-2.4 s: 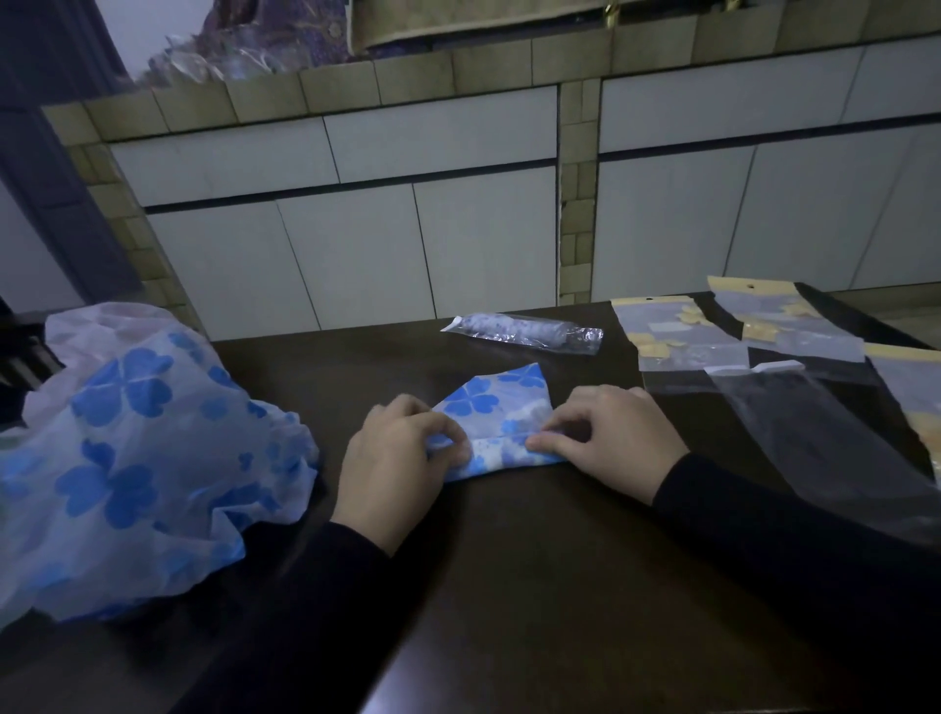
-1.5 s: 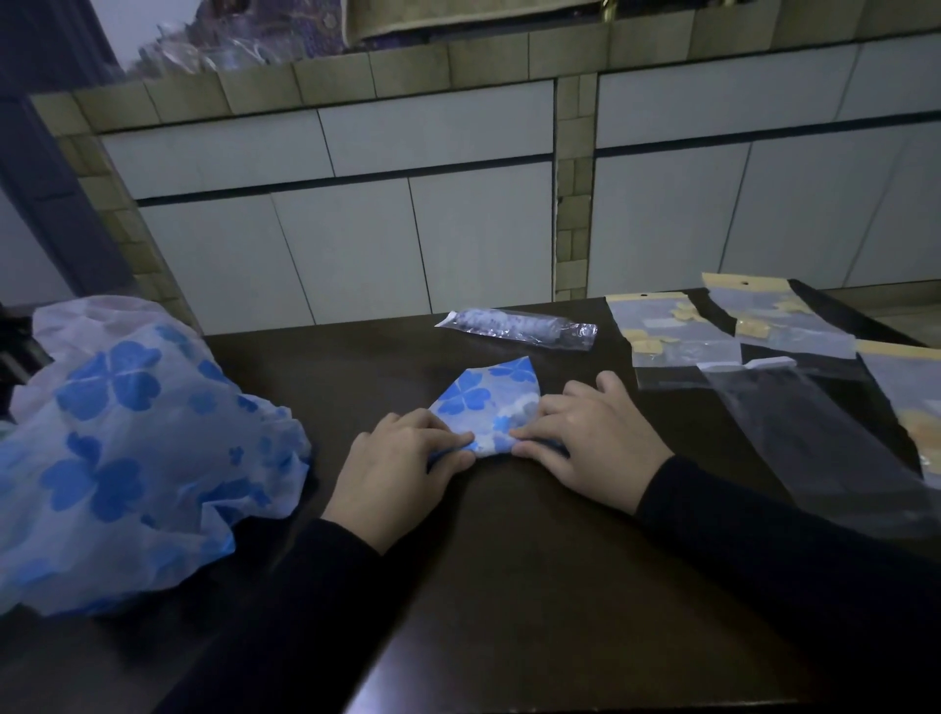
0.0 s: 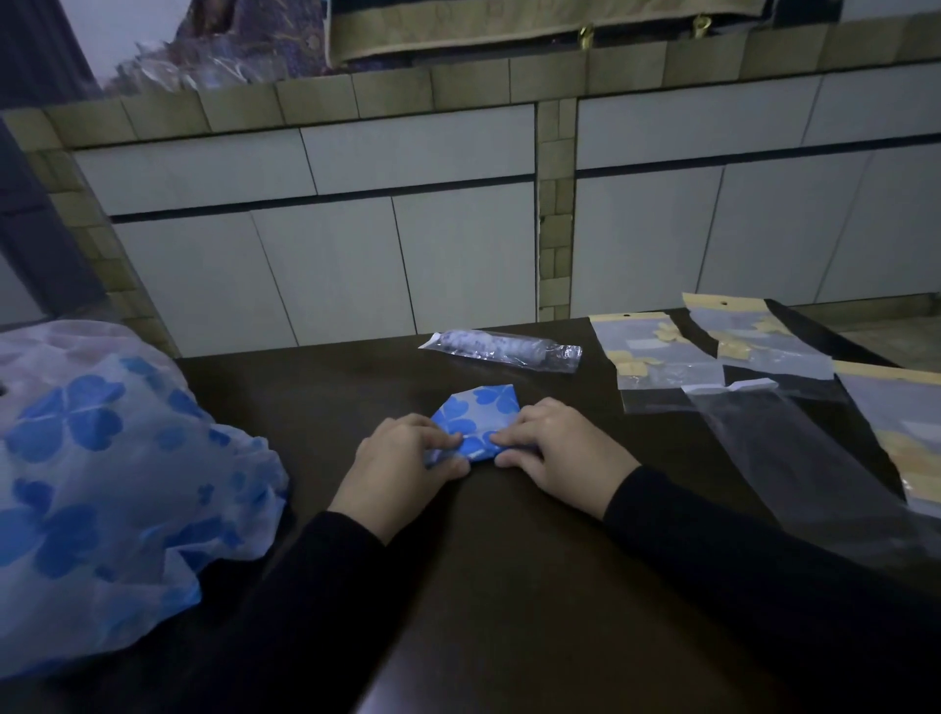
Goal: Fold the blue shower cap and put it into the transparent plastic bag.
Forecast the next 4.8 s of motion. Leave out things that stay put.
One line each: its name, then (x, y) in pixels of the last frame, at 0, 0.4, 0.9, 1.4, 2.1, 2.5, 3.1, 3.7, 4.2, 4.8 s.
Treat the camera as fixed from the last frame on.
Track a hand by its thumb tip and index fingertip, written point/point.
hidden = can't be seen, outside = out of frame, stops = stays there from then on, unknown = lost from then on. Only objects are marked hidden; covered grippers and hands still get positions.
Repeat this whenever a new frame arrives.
blue clover-print shower cap: (476, 424) (477, 424) (484, 436) (486, 433) (490, 432) (493, 438) stops
left hand: (468, 459)/(461, 429) (470, 444)/(467, 424) (465, 427)/(458, 426) (463, 426)/(465, 415) (469, 440)/(474, 419) (468, 429)/(474, 426) (468, 421)/(473, 418) (487, 433)/(475, 413) (487, 427)/(481, 424) (477, 425)/(480, 421)
right hand: (491, 448)/(480, 424) (496, 438)/(486, 425) (503, 430)/(496, 427) (504, 426)/(502, 410) (501, 433)/(501, 420) (509, 421)/(514, 425) (517, 418)/(519, 410) (507, 434)/(504, 408) (513, 441)/(504, 413) (512, 436)/(497, 405)

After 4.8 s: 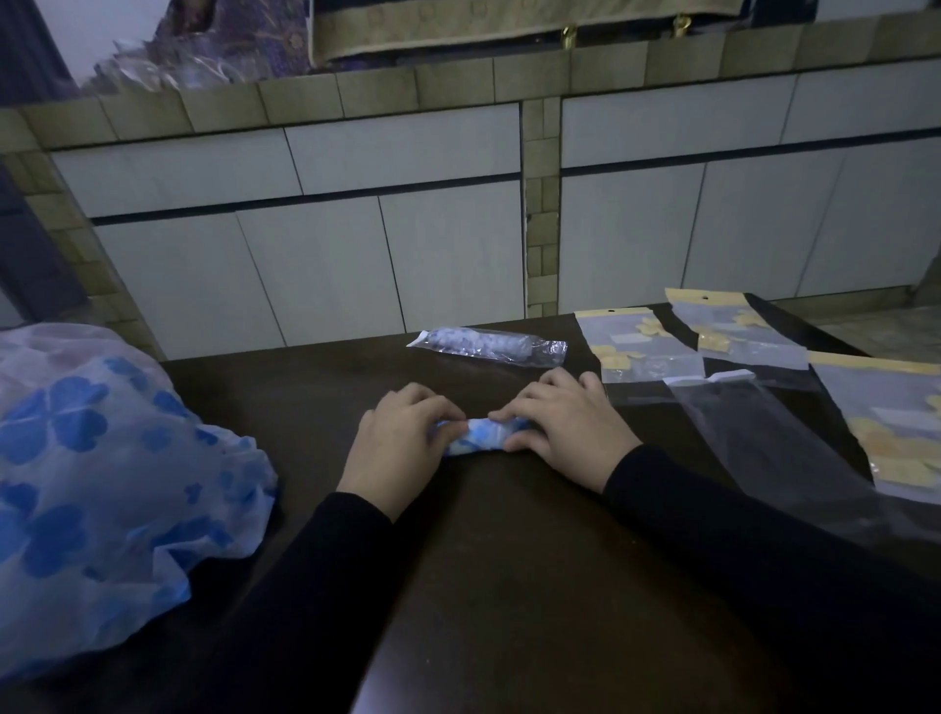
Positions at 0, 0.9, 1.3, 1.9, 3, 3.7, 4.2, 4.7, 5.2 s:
blue clover-print shower cap: (479, 434) (481, 426) (501, 428) (608, 414) (503, 382) (470, 409) (446, 417) (436, 421) (438, 422)
transparent plastic bag: (776, 452) (776, 452) (776, 452) (783, 453) (657, 409) (543, 458) (573, 442) (568, 443) (565, 431)
left hand: (463, 420)/(467, 417) (481, 427)/(489, 400) (499, 431)/(507, 405) (614, 419)/(619, 382) (506, 398)/(501, 366) (480, 424)/(487, 394) (462, 428)/(475, 401) (449, 427)/(459, 411) (454, 430)/(465, 415)
right hand: (498, 430)/(484, 400) (506, 433)/(497, 418) (522, 418)/(517, 392) (750, 431)/(794, 427) (595, 348)/(593, 314) (511, 467)/(493, 442) (506, 443)/(506, 415) (506, 432)/(507, 409) (518, 404)/(509, 398)

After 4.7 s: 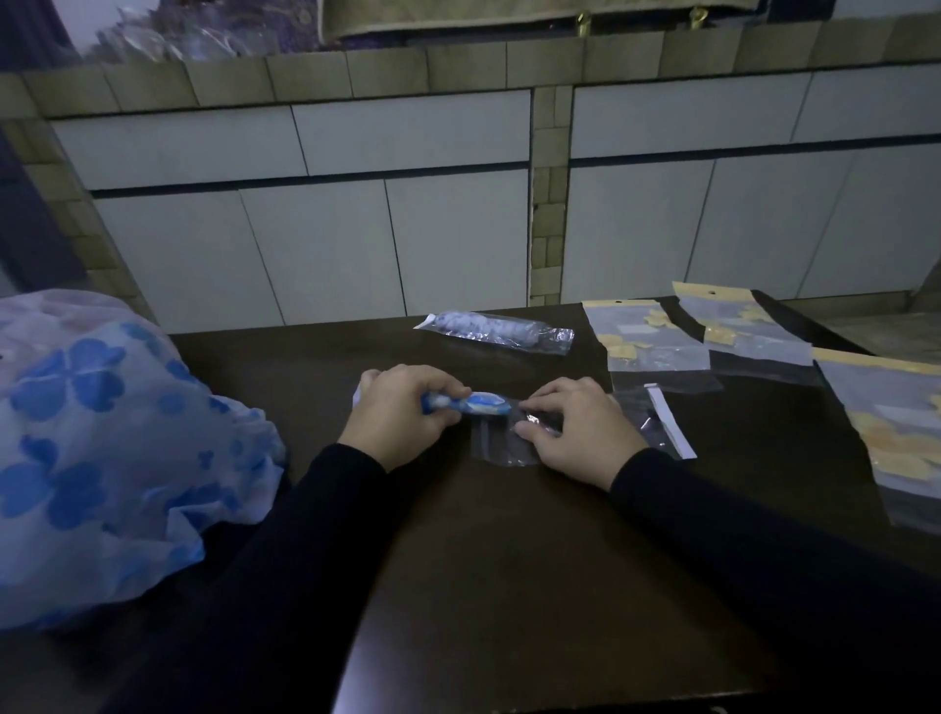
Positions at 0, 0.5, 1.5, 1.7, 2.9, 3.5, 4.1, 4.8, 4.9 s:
blue clover-print shower cap: (445, 402) (446, 404) (460, 425) (459, 422) (485, 408) (509, 410) (514, 404) (491, 351) (492, 349)
transparent plastic bag: (578, 427) (576, 414) (568, 420) (565, 413) (554, 412) (532, 417) (516, 405) (501, 353) (504, 351)
left hand: (457, 408)/(469, 393) (462, 412)/(474, 397) (462, 395)/(445, 369) (451, 400)/(440, 408) (462, 399)/(447, 396) (458, 396)/(452, 397) (417, 375)/(426, 381) (410, 409)/(396, 388) (411, 409)/(396, 387)
right hand: (514, 416)/(515, 394) (528, 388)/(518, 382) (517, 419)/(504, 394) (515, 411)/(504, 387) (524, 407)/(518, 367) (531, 408)/(511, 378) (508, 403)/(503, 375) (498, 347)/(497, 333) (505, 346)/(502, 335)

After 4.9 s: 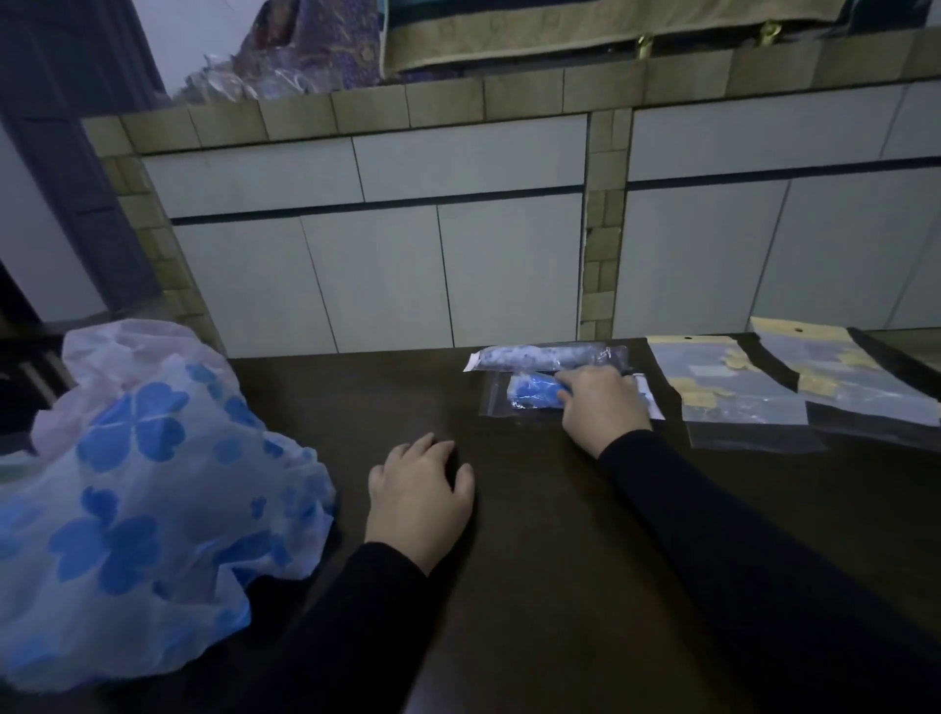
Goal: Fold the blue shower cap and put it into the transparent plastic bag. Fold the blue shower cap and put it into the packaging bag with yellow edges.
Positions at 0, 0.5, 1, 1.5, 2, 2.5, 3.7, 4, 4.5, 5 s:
blue clover-print shower cap: (553, 392) (568, 407) stops
blue clover-print shower cap: (156, 512) (156, 512) (156, 512) (190, 523) (208, 498) (453, 467) (523, 483) (498, 464) (524, 518) (509, 490)
left hand: (465, 455)/(449, 429) (417, 433)/(420, 418) (128, 507)/(73, 452) (88, 502)/(95, 451) (129, 326)/(109, 346) (402, 364)/(400, 383) (480, 487)/(473, 474) (376, 376)/(387, 379) (441, 383)/(445, 383) (395, 400)/(396, 415)
right hand: (566, 388)/(562, 374) (432, 428)/(423, 404) (216, 560)/(214, 450) (257, 488)/(230, 479) (283, 462)/(263, 449) (490, 336)/(473, 368) (576, 387)/(564, 389) (568, 399)/(556, 402) (509, 428)/(511, 422) (579, 355)/(575, 372)

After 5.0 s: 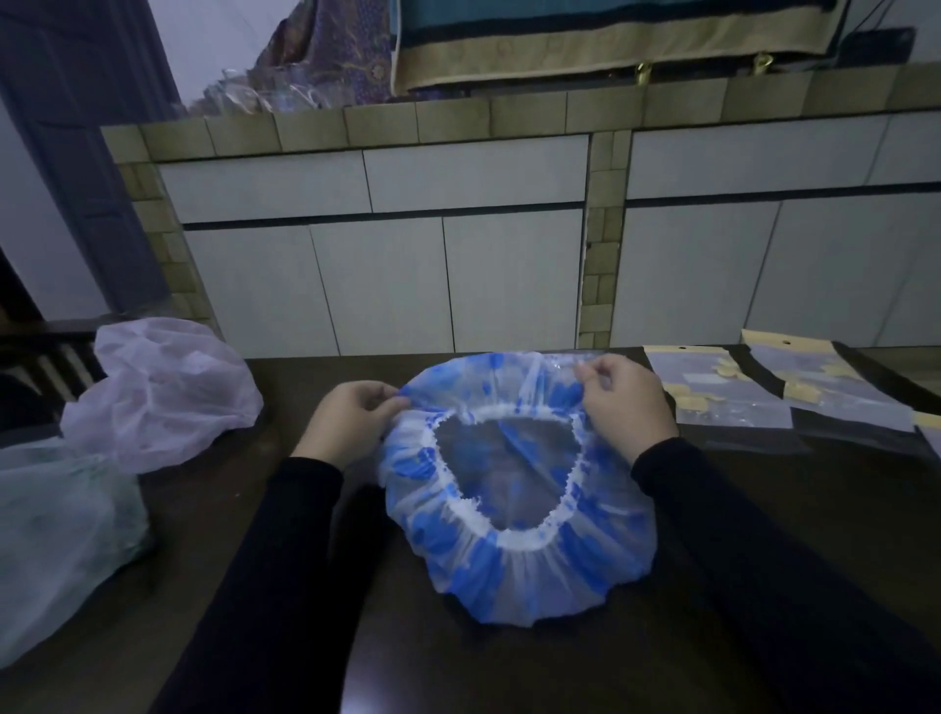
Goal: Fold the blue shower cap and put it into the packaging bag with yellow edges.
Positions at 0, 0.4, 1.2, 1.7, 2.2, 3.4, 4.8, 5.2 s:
blue clover-print shower cap: (515, 483) (512, 494) (490, 515) (510, 520) (530, 510) (437, 502) (438, 518) (413, 520)
left hand: (408, 398)/(410, 412) (418, 376)/(426, 394) (465, 372)/(443, 398) (437, 400)/(457, 398) (440, 457)/(419, 437) (363, 378)/(353, 415) (408, 457)/(345, 472) (437, 458)/(427, 423)
right hand: (580, 358)/(577, 375) (545, 382)/(548, 388) (520, 378)/(515, 387) (509, 400)/(491, 340) (513, 365)/(557, 385) (493, 355)/(504, 387) (456, 447)/(459, 428) (427, 500)/(427, 458)

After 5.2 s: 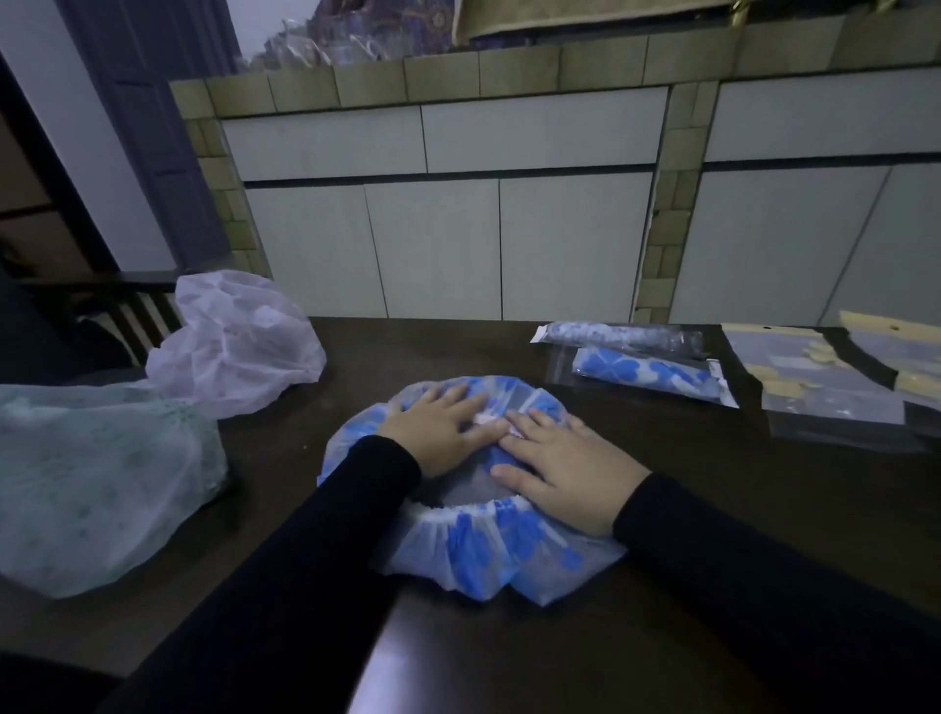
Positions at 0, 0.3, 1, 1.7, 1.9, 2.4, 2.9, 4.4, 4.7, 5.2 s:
blue clover-print shower cap: (473, 486) (467, 491) (485, 507) (452, 488) (449, 478) (457, 480) (449, 474) (463, 467) (485, 488) (475, 448)
left hand: (500, 427)/(488, 391) (494, 420)/(431, 419) (452, 365)/(427, 399) (420, 375)/(424, 355) (423, 423)/(402, 395) (498, 516)/(458, 414) (461, 551)/(455, 427) (390, 397)/(375, 417) (420, 429)/(426, 436) (405, 428)/(383, 411)
right hand: (493, 468)/(490, 426) (512, 455)/(511, 409) (547, 379)/(553, 402) (460, 431)/(485, 431) (451, 496)/(472, 420) (483, 459)/(482, 420) (500, 496)/(478, 437) (512, 442)/(527, 438) (543, 472)/(490, 452) (548, 474)/(511, 445)

